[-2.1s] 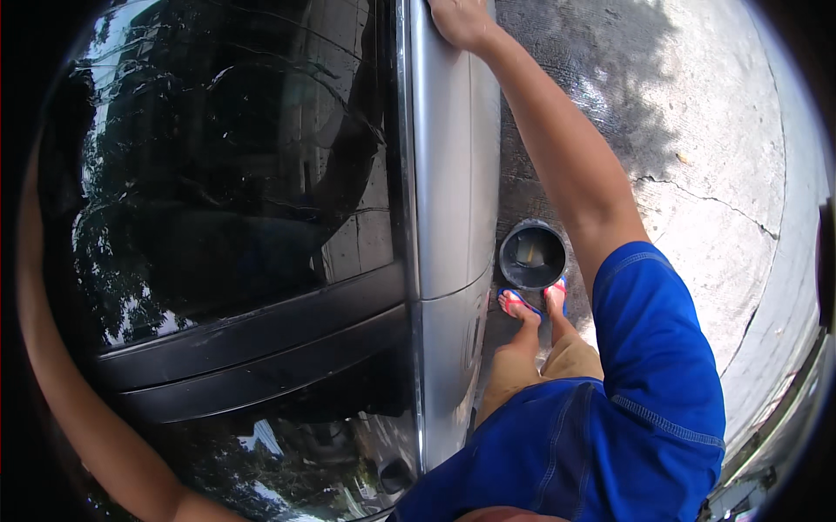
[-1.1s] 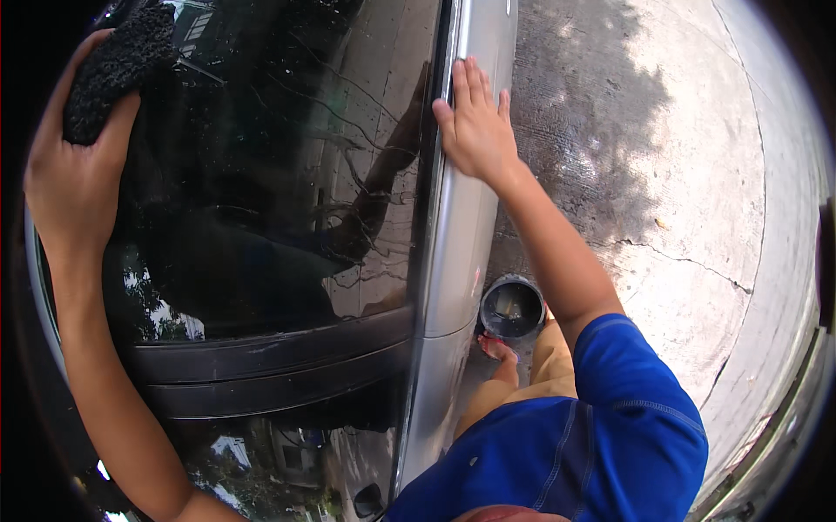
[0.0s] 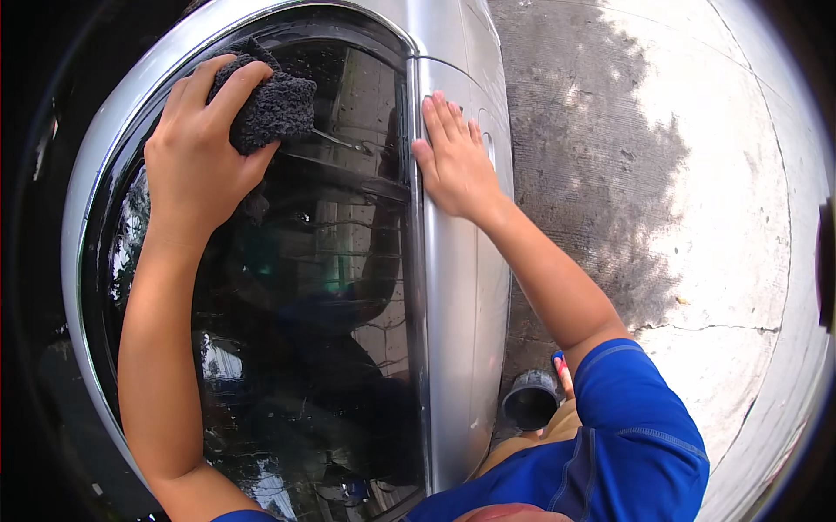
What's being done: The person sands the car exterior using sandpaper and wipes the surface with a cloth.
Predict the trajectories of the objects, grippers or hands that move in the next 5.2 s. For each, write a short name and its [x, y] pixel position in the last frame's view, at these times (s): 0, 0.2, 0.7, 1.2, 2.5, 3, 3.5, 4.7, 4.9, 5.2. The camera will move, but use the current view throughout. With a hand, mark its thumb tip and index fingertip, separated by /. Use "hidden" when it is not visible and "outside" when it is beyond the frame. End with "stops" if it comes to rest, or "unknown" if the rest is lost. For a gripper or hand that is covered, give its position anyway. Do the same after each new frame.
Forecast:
dark gray microfiber cloth: [268, 104] [257, 117] [268, 113] [317, 84] [112, 277] [111, 270] [111, 263] [140, 225] [139, 218] [131, 256]
small dark sandpaper sheet: hidden hidden [451, 204] [469, 121] [431, 144] [431, 165] [448, 176] [455, 318] [487, 220] [516, 186]
left hand: [250, 137]/[264, 71] [246, 145]/[257, 77] [251, 149]/[260, 79] [302, 113]/[310, 53] [120, 307]/[81, 257] unknown
right hand: [418, 146]/[433, 105] [405, 148]/[418, 111] [430, 234]/[443, 181] [459, 164]/[470, 125] [427, 190]/[438, 142] [426, 217]/[438, 163] [430, 226]/[445, 172] [450, 354]/[448, 308] [507, 235]/[490, 187] [513, 187]/[501, 186]

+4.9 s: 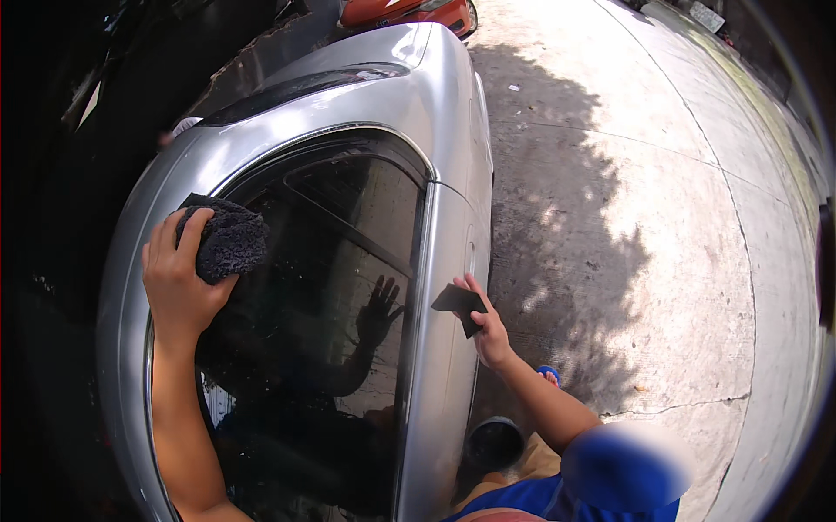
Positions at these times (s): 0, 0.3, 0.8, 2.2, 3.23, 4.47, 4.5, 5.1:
dark gray microfiber cloth: [229, 239] [208, 262] [210, 275] [239, 239] [245, 252] [292, 273] [295, 274] [517, 391]
small dark sandpaper sheet: [460, 307] [484, 284] [465, 285] [425, 359] [410, 428] [438, 276] [429, 316] hidden
left hand: [229, 267]/[207, 215] [213, 286]/[184, 240] [221, 297]/[184, 253] [236, 266]/[214, 212] [246, 273]/[228, 230] [279, 291]/[279, 243] [283, 292]/[285, 244] [445, 288]/[447, 239]
right hand: [473, 318]/[464, 283] [481, 284]/[473, 284] [464, 286]/[456, 282] [441, 365]/[422, 363] [417, 456]/[403, 428] [423, 320]/[437, 284] [420, 352]/[433, 315] [527, 363]/[509, 370]

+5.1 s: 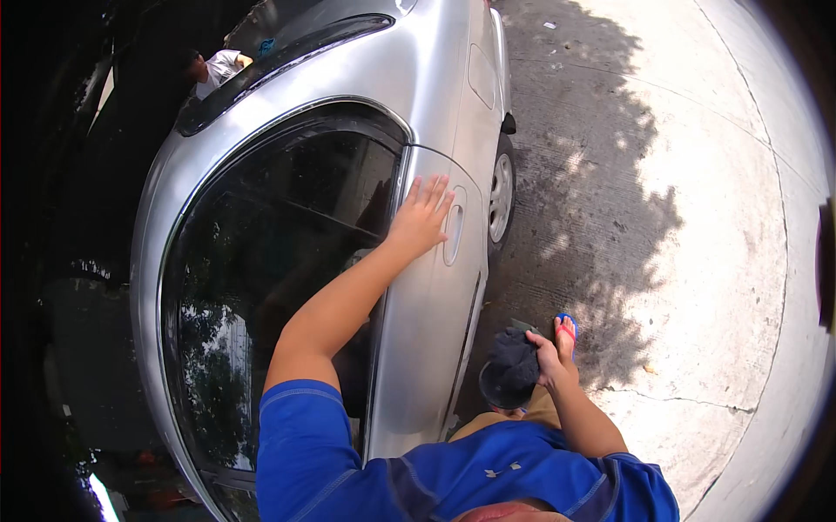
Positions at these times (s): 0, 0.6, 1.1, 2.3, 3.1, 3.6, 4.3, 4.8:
dark gray microfiber cloth: [513, 359] [603, 274] [630, 304] [639, 305] [597, 284] [439, 356] [307, 149] [358, 191]
small dark sandpaper sheet: hidden hidden hidden hidden hidden [462, 328] [506, 251] [469, 225]
left hand: [449, 247]/[454, 198] [421, 408]/[428, 381] [558, 365]/[561, 358] [536, 395]/[532, 394] [526, 398]/[528, 396] [455, 369]/[453, 340] [319, 188]/[337, 153] [397, 217]/[396, 210]
right hand: [528, 332]/[509, 335] [613, 258]/[602, 260] [634, 282]/[630, 284] [649, 284]/[645, 286] [600, 264]/[599, 265] [465, 329]/[453, 325] [502, 253]/[510, 235] [458, 246]/[475, 220]

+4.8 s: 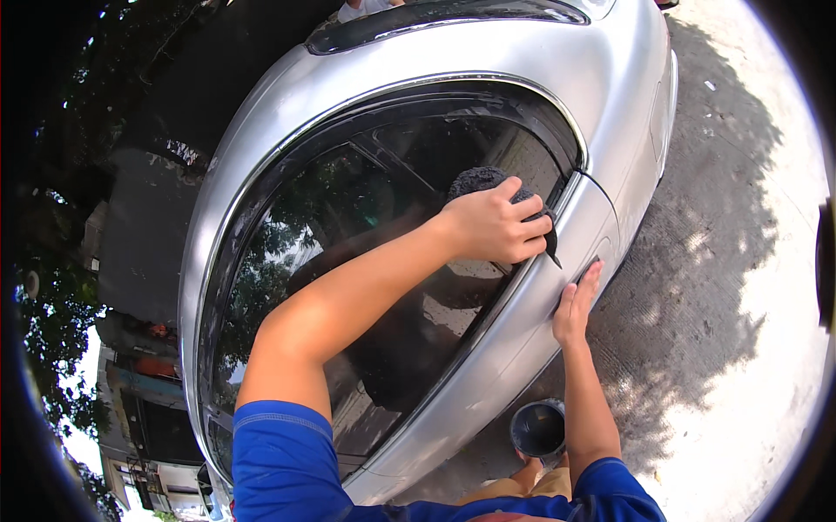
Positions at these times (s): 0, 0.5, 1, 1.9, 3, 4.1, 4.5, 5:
dark gray microfiber cloth: [494, 196] [560, 226] [575, 231] [561, 219] [557, 221] stops
small dark sandpaper sheet: [587, 273] [574, 309] [591, 260] [611, 247] [594, 233] [581, 247] [575, 253] [567, 269]
left hand: [527, 244]/[530, 236] [543, 248]/[567, 225] [552, 240]/[575, 222] [538, 232]/[565, 206] [538, 229]/[562, 207] [533, 225]/[564, 203] stops
right hand: [567, 291]/[594, 270] [583, 314]/[600, 291] [570, 279]/[597, 256] [586, 242]/[605, 238] [588, 243]/[605, 233] unknown

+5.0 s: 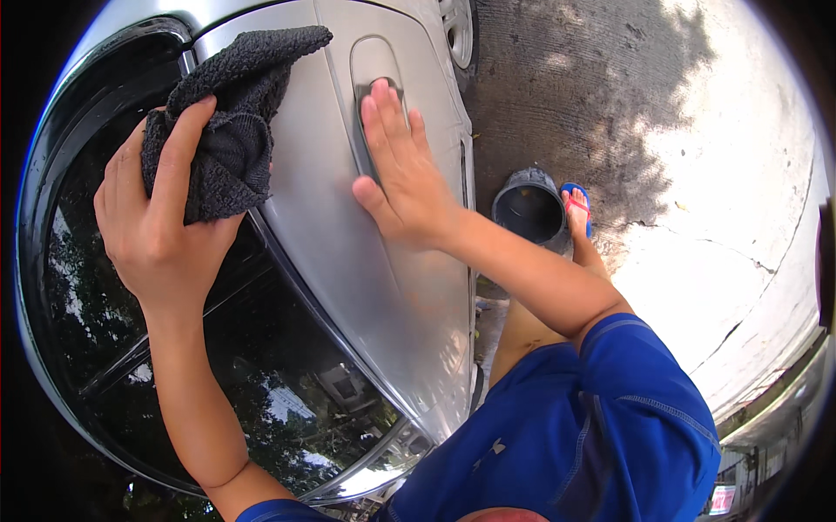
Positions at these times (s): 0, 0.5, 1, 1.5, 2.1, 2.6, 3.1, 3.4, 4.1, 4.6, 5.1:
dark gray microfiber cloth: [230, 130] [217, 132] [206, 125] [214, 133] [220, 135] [210, 141] [222, 131] [228, 125] [230, 136] stops
small dark sandpaper sheet: [370, 115] [368, 250] [389, 4] [414, 129] [417, 133] [405, 105] [439, 91] [437, 87] [403, 45] [388, 41] [366, 70]
left hand: [238, 166]/[202, 108] [220, 164]/[189, 111] [239, 161]/[177, 114] [237, 164]/[182, 114] [237, 167]/[184, 116] [228, 180]/[173, 128] [241, 167]/[191, 114] [242, 167]/[190, 117] [230, 171]/[196, 117] [234, 168]/[205, 111] [226, 175]/[202, 119]
right hand: [387, 288]/[386, 218] [348, 299]/[343, 223] [338, 65]/[384, 9] [404, 159]/[411, 97] [412, 199]/[411, 140] [404, 204]/[407, 141] [425, 158]/[437, 109] [424, 160]/[433, 107] [381, 100]/[401, 45] [346, 82]/[373, 32] [349, 159]/[367, 88]

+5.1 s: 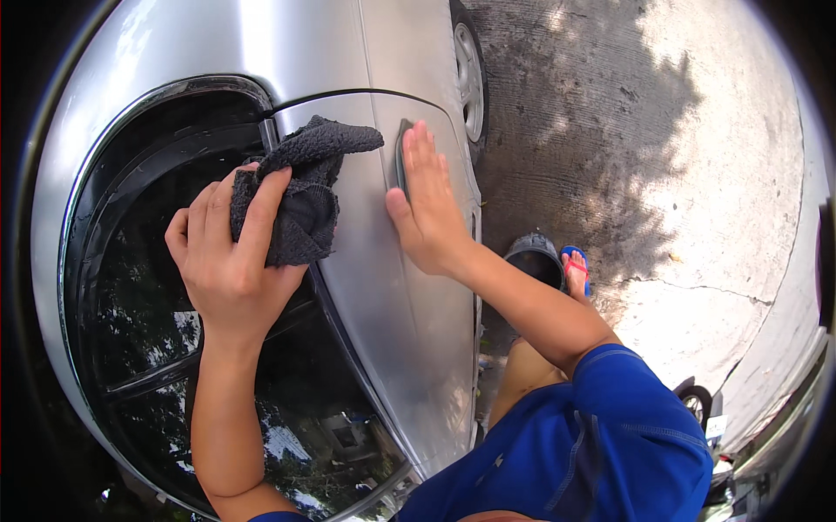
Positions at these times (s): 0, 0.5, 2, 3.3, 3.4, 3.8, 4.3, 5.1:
dark gray microfiber cloth: [300, 193] [297, 195] [307, 181] [315, 182] [332, 212] [383, 248] [321, 169] [272, 195]
small dark sandpaper sheet: [404, 149] [412, 272] [367, 324] [391, 250] [398, 292] [378, 191] [358, 50] [392, 334]
left hand: [291, 227]/[279, 177] [294, 216]/[277, 169] [343, 216]/[284, 160] [339, 218]/[302, 188] [358, 243]/[328, 211] [395, 280]/[382, 258] [364, 221]/[305, 202] [320, 213]/[260, 218]
right hand: [387, 224]/[403, 163] [397, 325]/[403, 261] [359, 282]/[338, 225] [389, 293]/[388, 232] [389, 280]/[386, 224] [378, 276]/[362, 233] [378, 176]/[355, 147] [393, 330]/[379, 281]

